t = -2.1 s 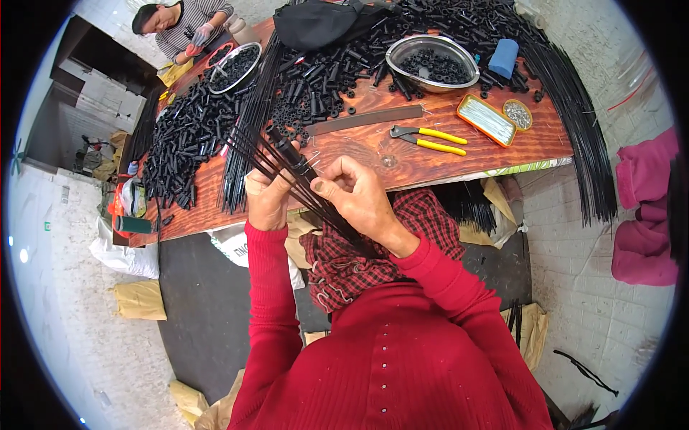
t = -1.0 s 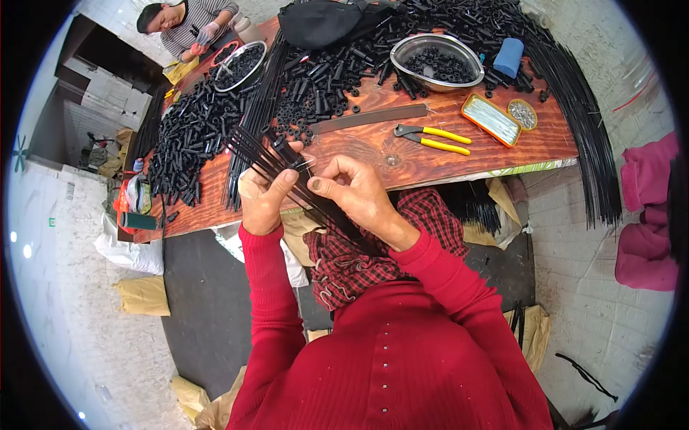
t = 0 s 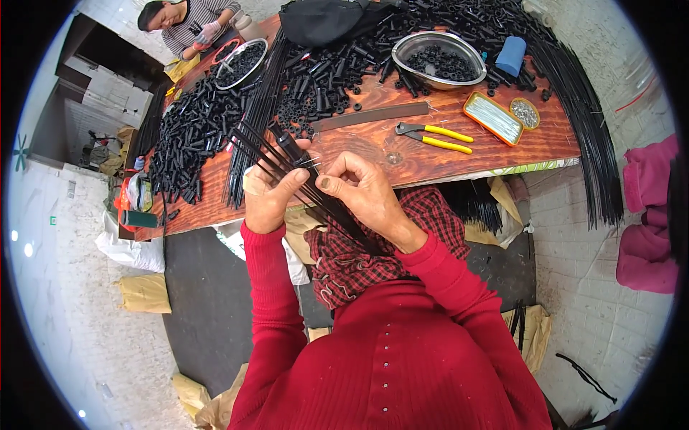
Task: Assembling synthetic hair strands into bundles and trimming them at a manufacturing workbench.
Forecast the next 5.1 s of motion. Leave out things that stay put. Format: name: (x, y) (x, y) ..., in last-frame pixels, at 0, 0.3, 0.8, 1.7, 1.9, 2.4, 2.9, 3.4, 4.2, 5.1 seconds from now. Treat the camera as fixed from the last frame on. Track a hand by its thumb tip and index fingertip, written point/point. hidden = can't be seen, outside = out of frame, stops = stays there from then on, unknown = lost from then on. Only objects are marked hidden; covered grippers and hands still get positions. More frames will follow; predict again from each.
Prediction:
bundle of black rods with plastic hub: (307, 188) (308, 187) (306, 189) (310, 188) (311, 188) (311, 188) (314, 185) (315, 181) (313, 185) (322, 183)
left hand: (306, 171)/(303, 144) (305, 172)/(301, 146) (304, 177)/(302, 147) (311, 175)/(302, 145) (311, 173)/(304, 144) (310, 171)/(306, 143) (316, 168)/(311, 138) (317, 161)/(311, 136) (316, 170)/(311, 142) (320, 167)/(320, 137)
right hand: (320, 181)/(332, 184) (321, 181)/(333, 183) (320, 181)/(331, 183) (322, 178)/(331, 177) (324, 181)/(330, 177) (326, 179)/(332, 177) (331, 177)/(342, 168) (338, 177)/(335, 163) (329, 182)/(335, 175) (338, 164)/(348, 167)

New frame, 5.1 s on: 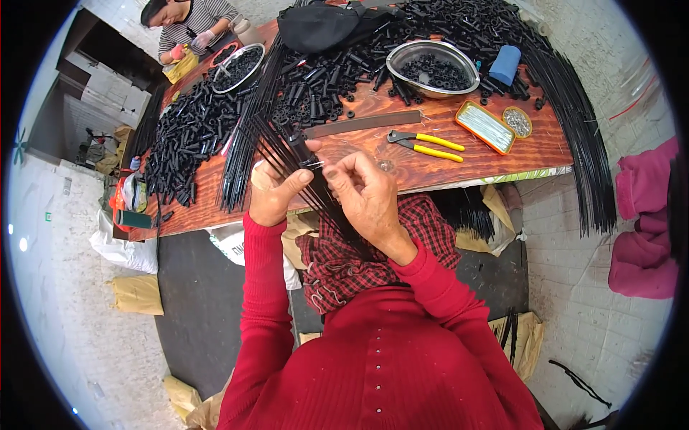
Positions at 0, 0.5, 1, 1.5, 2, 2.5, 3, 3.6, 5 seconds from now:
bundle of black rods with plastic hub: (312, 189) (314, 188) (315, 187) (313, 190) (312, 188) (303, 196) (307, 195) (323, 184) (326, 183)
left hand: (310, 173)/(312, 144) (314, 172)/(312, 143) (314, 170)/(317, 145) (311, 174)/(318, 145) (314, 176)/(316, 147) (298, 184)/(304, 154) (304, 183)/(310, 152) (321, 172)/(331, 151) (332, 169)/(331, 147)
right hand: (328, 171)/(339, 174) (324, 180)/(334, 180) (325, 177)/(337, 179) (322, 184)/(321, 184) (322, 185)/(321, 186) (321, 192)/(297, 200) (326, 179)/(298, 193) (331, 172)/(311, 175) (344, 172)/(346, 162)

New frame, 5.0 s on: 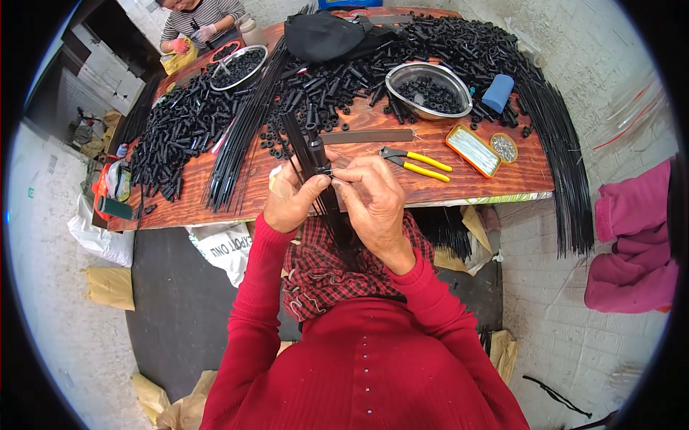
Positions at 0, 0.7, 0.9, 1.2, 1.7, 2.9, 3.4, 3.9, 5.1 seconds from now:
bundle of black rods with plastic hub: (322, 191) (322, 188) (322, 188) (325, 188) (318, 195) (325, 196) (322, 196) (316, 202) (305, 200)
yellow-handled cutting pliers: (411, 161) (411, 161) (411, 161) (411, 161) (411, 161) (392, 184) (396, 189) (392, 204) (381, 207)
left hand: (329, 178)/(330, 157) (329, 176)/(328, 156) (329, 177)/(329, 157) (332, 178)/(331, 158) (330, 190)/(331, 160) (339, 188)/(342, 173) (338, 193)/(345, 172) (338, 203)/(342, 175) (322, 200)/(326, 173)
right hand: (340, 182)/(344, 173) (350, 178)/(345, 163) (349, 180)/(346, 171) (363, 179)/(361, 169) (414, 175)/(419, 161) (390, 201)/(410, 183) (389, 203)/(417, 187) (376, 204)/(406, 223) (404, 205)/(412, 221)

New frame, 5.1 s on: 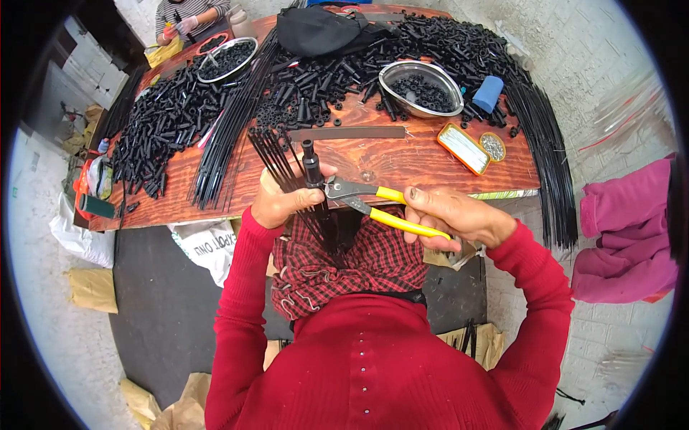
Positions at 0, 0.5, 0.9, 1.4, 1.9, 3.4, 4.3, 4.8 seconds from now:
yellow-handled cutting pliers: (383, 204) (379, 206) (380, 197) (394, 191) (356, 166) (364, 216) (380, 228) (382, 216)
left hand: (322, 196)/(326, 169) (329, 192)/(331, 173) (328, 192)/(329, 167) (325, 205)/(326, 162) (324, 197)/(320, 160) (316, 205)/(318, 180) (331, 215)/(332, 184) (333, 210)/(338, 178)
right hand: (408, 202)/(411, 219) (401, 195)/(400, 239) (392, 216)/(395, 205) (397, 204)/(392, 230) (335, 203)/(344, 186) (371, 232)/(367, 223) (394, 227)/(396, 257) (401, 220)/(406, 228)

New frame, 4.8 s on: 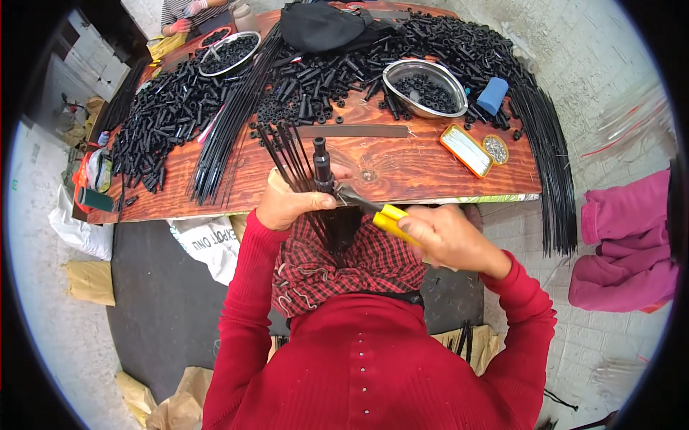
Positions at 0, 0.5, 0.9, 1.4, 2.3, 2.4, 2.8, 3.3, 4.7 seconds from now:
yellow-handled cutting pliers: (383, 217) (386, 229) (389, 207) (388, 200) (376, 196) (376, 197) (374, 207) (384, 209) (369, 208)
left hand: (334, 210)/(340, 177) (337, 213)/(342, 177) (338, 213)/(344, 181) (338, 207)/(342, 172) (326, 203)/(328, 173) (326, 203)/(328, 174) (322, 208)/(329, 176) (328, 213)/(334, 179) (319, 192)/(321, 160)
right hand: (403, 222)/(408, 230) (394, 257)/(395, 245) (413, 219)/(391, 193) (411, 208)/(392, 187) (397, 203)/(392, 190) (396, 204)/(393, 191) (374, 218)/(385, 220) (388, 213)/(398, 226) (369, 215)/(370, 230)

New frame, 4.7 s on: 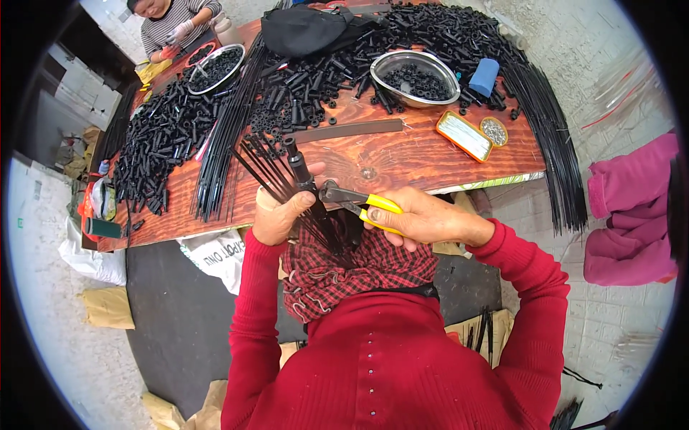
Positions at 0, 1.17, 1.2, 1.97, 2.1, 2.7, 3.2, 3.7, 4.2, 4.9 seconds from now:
bundle of black rods with plastic hub: (300, 200) (307, 193) (308, 193) (308, 192) (309, 193) (307, 192) (307, 193) (310, 193) (316, 191) (323, 195)
yellow-handled cutting pliers: (368, 206) (490, 124) (490, 125) (489, 123) (487, 123) (491, 123) (498, 122) (513, 127) (496, 126) (376, 150)
left hand: (316, 197)/(315, 165) (302, 177)/(304, 164) (302, 177)/(305, 164) (304, 177)/(307, 164) (303, 178)/(307, 164) (301, 178)/(303, 163) (300, 179)/(303, 164) (304, 179)/(306, 162) (319, 184)/(322, 168) (344, 185)/(340, 164)
right hand: (369, 214)/(372, 228) (492, 131)/(493, 125) (492, 131)/(493, 125) (492, 128)/(493, 126) (490, 129)/(491, 124) (493, 128)/(495, 125) (494, 127)/(498, 126) (502, 130)/(501, 132) (487, 121)/(482, 124) (354, 178)/(354, 173)

